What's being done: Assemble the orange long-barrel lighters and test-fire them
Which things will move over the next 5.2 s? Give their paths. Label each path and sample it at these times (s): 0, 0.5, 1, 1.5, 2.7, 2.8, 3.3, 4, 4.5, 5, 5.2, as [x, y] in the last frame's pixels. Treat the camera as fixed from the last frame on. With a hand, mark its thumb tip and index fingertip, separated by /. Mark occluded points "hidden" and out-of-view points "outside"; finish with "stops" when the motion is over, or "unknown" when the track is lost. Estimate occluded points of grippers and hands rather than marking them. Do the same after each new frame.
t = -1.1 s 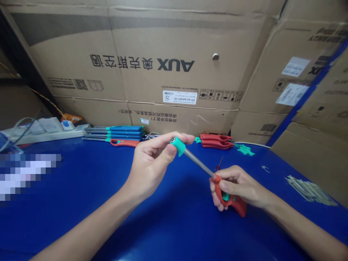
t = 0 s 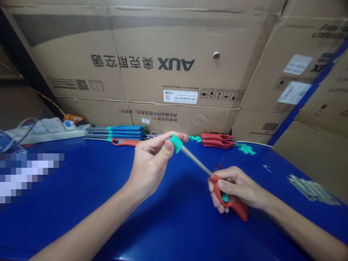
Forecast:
orange long-barrel lighter: [218, 184] [217, 181] [215, 178] [215, 178] [216, 174] [217, 174] [221, 163] stops
green plastic collar: [176, 144] [174, 141] [172, 136] [170, 136] [161, 132] [162, 132] [165, 134] [172, 140] [173, 141] [171, 139] [169, 135]
left hand: [176, 138]/[185, 137] [175, 137]/[182, 137] [180, 137]/[184, 134] [177, 133]/[179, 132] [158, 126]/[159, 130] [158, 127]/[160, 130] [170, 140]/[166, 132] [173, 144]/[170, 139] [175, 146]/[174, 141] [173, 145]/[172, 136] [168, 138]/[168, 129]
right hand: [215, 183]/[213, 193] [210, 180]/[210, 189] [210, 178]/[209, 186] [209, 177]/[209, 187] [210, 175]/[212, 184] [210, 175]/[212, 184] [216, 167]/[213, 169] [218, 166]/[214, 161] stops

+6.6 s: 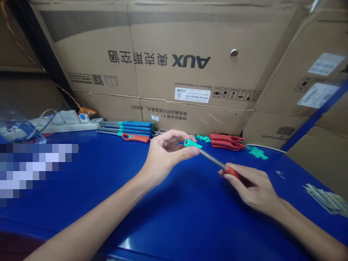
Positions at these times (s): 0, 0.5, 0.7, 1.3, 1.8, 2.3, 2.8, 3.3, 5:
green plastic collar: [192, 144] [192, 145] [191, 145] [191, 146] [189, 143] [189, 143] [190, 143] [188, 142] [196, 102]
left hand: [200, 152]/[191, 142] [199, 149]/[192, 141] [199, 150]/[193, 141] [197, 152]/[194, 142] [197, 150]/[190, 141] [197, 145]/[191, 142] stops
right hand: [227, 174]/[221, 169] [226, 174]/[221, 169] [227, 174]/[222, 169] [226, 176]/[221, 171] [226, 175]/[220, 170] [225, 174]/[220, 170] [224, 176]/[220, 171] [225, 175]/[220, 170] [216, 171]/[213, 184]

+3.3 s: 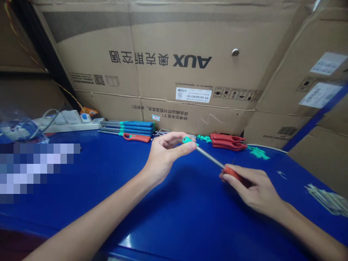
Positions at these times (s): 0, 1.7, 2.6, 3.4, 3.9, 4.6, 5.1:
orange long-barrel lighter: [228, 171] [226, 172] [234, 176] [228, 165] [216, 164] [184, 166] [181, 172]
green plastic collar: [189, 141] [197, 102] [213, 108] [209, 105] [171, 112] [144, 147] [146, 160]
right hand: [226, 175]/[220, 170] [217, 171]/[214, 184] [235, 181]/[226, 193] [229, 169]/[220, 174] [208, 166]/[212, 180] [175, 169]/[187, 183] [178, 177]/[187, 185]

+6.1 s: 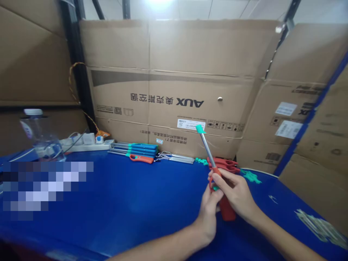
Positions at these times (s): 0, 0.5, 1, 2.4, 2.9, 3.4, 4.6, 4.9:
orange long-barrel lighter: [216, 175] [227, 190] [226, 194] [226, 194] [228, 196] [229, 199] [225, 206] [227, 207]
green plastic collar: [200, 129] [208, 150] [204, 156] [200, 158] [205, 162] [217, 176] [221, 193] [221, 195]
left hand: [219, 187]/[223, 178] [210, 159]/[205, 147] [207, 158]/[208, 152] [207, 161]/[205, 156] [212, 167]/[212, 161] [222, 182]/[223, 171] [228, 199]/[224, 189] [229, 200]/[230, 196]
right hand: [212, 175]/[208, 180] [223, 190]/[221, 198] [222, 194]/[223, 204] [221, 197]/[221, 198] [223, 196]/[221, 196] [229, 201]/[228, 212] [224, 200]/[219, 214] [225, 203]/[220, 218]

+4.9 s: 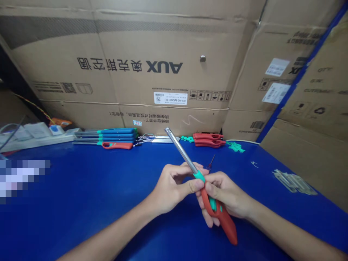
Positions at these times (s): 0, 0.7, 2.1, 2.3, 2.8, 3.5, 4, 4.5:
orange long-barrel lighter: [206, 190] [206, 190] [200, 182] [200, 179] [199, 180] [186, 162] [189, 167] [185, 162]
green plastic collar: [199, 177] [198, 175] [193, 171] [190, 169] [193, 168] [174, 147] [178, 156] [172, 152]
left hand: [208, 182]/[209, 176] [207, 178]/[210, 181] [198, 163]/[204, 165] [198, 163]/[202, 166] [195, 162]/[202, 173] [182, 151]/[184, 151] [193, 166]/[192, 163] [187, 157]/[185, 155]
right hand: [204, 185]/[199, 201] [209, 180]/[192, 201] [193, 175]/[192, 190] [191, 177]/[195, 193] [192, 173]/[192, 188] [194, 185]/[189, 187] [195, 178]/[190, 173] [193, 179]/[192, 175]

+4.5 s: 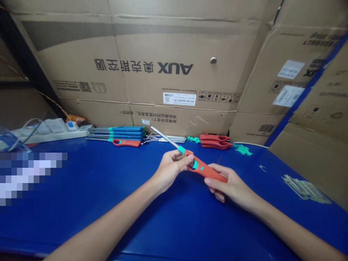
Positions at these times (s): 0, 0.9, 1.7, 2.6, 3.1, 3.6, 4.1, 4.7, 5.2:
orange long-barrel lighter: [194, 161] [199, 165] [197, 166] [206, 156] [213, 150] [199, 158] [190, 166] [168, 173] [158, 180]
green plastic collar: [182, 150] [189, 154] [187, 155] [198, 146] [205, 139] [191, 148] [176, 159] [158, 171] hidden
left hand: [196, 156]/[194, 154] [207, 171]/[207, 162] [205, 167]/[208, 165] [208, 174]/[201, 160] [209, 177]/[202, 163] [200, 175]/[201, 166] [186, 167]/[185, 169] [200, 186]/[194, 177] [198, 185]/[187, 179]
right hand: [202, 178]/[200, 173] [213, 194]/[197, 167] [209, 200]/[197, 165] [213, 175]/[211, 157] [212, 175]/[209, 157] [206, 179]/[203, 161] [208, 174]/[204, 168] [253, 149]/[257, 151] [255, 165]/[255, 164]

